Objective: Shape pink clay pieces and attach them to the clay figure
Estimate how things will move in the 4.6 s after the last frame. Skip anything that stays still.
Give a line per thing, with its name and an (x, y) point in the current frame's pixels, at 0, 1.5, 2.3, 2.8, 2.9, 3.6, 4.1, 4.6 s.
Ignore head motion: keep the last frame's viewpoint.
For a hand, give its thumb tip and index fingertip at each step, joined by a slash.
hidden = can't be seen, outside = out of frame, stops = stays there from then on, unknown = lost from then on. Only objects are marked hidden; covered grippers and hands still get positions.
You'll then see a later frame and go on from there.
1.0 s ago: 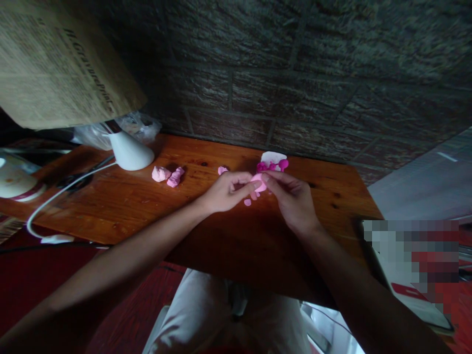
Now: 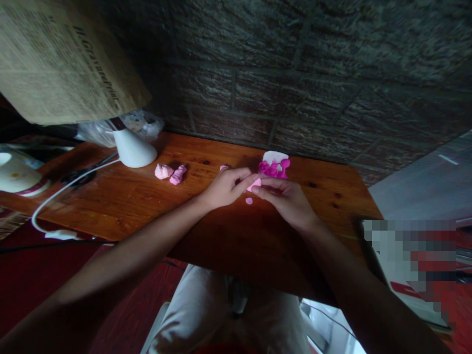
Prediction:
left hand: (258, 177)/(246, 190) (259, 176)/(259, 178) (260, 179)/(258, 176) (259, 178)/(258, 178) (258, 174)/(257, 173) (260, 177)/(257, 178) (260, 181)/(260, 176) (259, 183)/(260, 179)
right hand: (250, 191)/(246, 184) (262, 177)/(261, 174) (262, 180)/(260, 179) (259, 181)/(258, 175) (259, 180)/(259, 174) (260, 182)/(257, 178) (263, 178)/(262, 178) (262, 181)/(259, 181)

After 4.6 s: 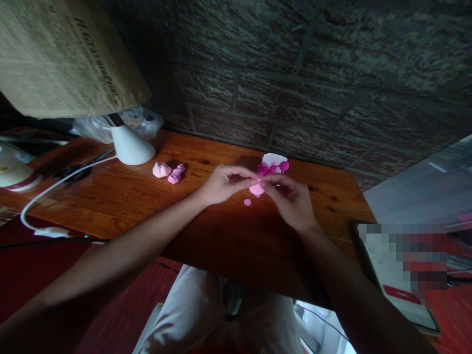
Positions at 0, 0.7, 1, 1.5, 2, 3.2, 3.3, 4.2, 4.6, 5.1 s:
left hand: (259, 184)/(260, 180) (259, 180)/(259, 177) (259, 178)/(260, 175) (260, 179)/(258, 181) (261, 182)/(259, 185) (258, 174)/(258, 180) (258, 175)/(259, 174) (264, 184)/(260, 188) (261, 179)/(255, 187) (263, 182)/(254, 191)

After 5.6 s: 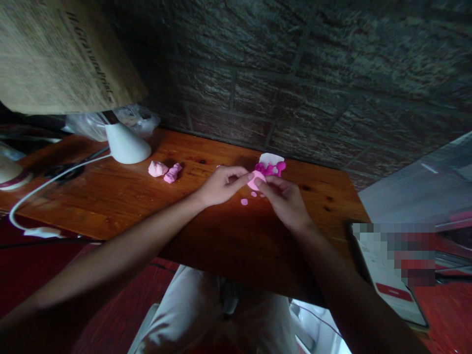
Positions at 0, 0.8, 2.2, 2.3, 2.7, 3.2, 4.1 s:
flat light pink clay disc: (256, 180) (254, 181) (252, 182) (253, 183) (250, 188) (250, 191) (255, 182)
left hand: (255, 177)/(250, 188) (257, 180)/(252, 186) (257, 178)/(254, 184) (258, 178)/(255, 184) (251, 164)/(245, 179) (258, 182)/(249, 192) (259, 183)/(254, 184)
right hand: (255, 180)/(252, 186) (257, 180)/(251, 180) (252, 182)/(248, 181) (249, 186)/(247, 186) (247, 190)/(248, 198) (246, 190)/(246, 200) (252, 188)/(254, 197)

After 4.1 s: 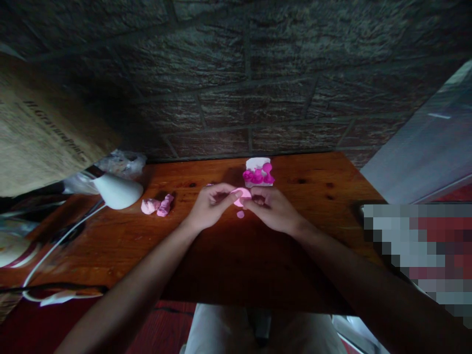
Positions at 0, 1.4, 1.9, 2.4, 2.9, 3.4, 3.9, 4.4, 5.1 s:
left hand: (244, 196)/(242, 197) (244, 197)/(237, 207) (245, 197)/(236, 208) (243, 194)/(238, 204) (245, 194)/(232, 208) (242, 190)/(236, 200) (243, 195)/(242, 188) (243, 197)/(240, 193) (242, 192)/(240, 194)
right hand: (241, 202)/(246, 210) (242, 194)/(239, 196) (243, 189)/(239, 194) (239, 193)/(237, 194) (241, 189)/(240, 192) (240, 197)/(237, 194) (243, 191)/(241, 188) (243, 194)/(238, 195) (241, 194)/(237, 193)

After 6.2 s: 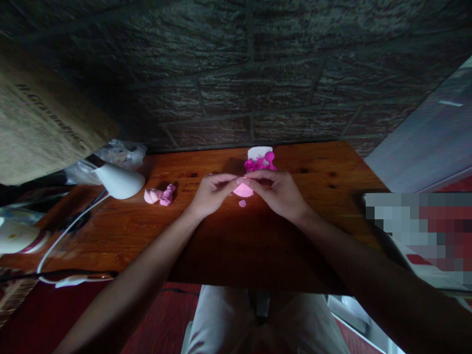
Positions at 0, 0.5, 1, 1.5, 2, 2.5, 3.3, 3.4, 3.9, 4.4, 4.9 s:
left hand: (247, 181)/(247, 182) (245, 179)/(245, 179) (244, 178)/(244, 187) (245, 180)/(243, 187) (247, 182)/(236, 194) (242, 177)/(233, 191) (242, 179)/(228, 193) stops
right hand: (245, 180)/(241, 178) (243, 182)/(241, 184) (243, 181)/(243, 184) (241, 182)/(238, 184) (244, 178)/(241, 181) (239, 182)/(240, 184) (363, 210)/(369, 193) (367, 215)/(372, 198) (416, 239)/(429, 219) (404, 239)/(412, 218) (442, 235)/(439, 232)

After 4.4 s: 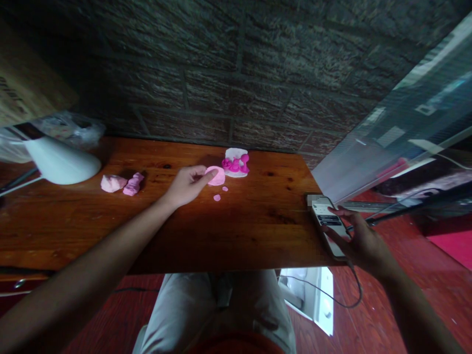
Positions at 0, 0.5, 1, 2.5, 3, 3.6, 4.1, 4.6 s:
left hand: (218, 173)/(203, 186) (219, 173)/(203, 186) (219, 171)/(207, 185) (224, 175)/(213, 189) (223, 176)/(218, 187) (222, 178)/(212, 190) (220, 171)/(217, 176) (223, 174)/(219, 179)
right hand: (326, 226)/(332, 212) (344, 221)/(344, 221) (210, 177)/(210, 181) (222, 172)/(220, 177) (220, 175)/(222, 185) (221, 174)/(219, 179) stops

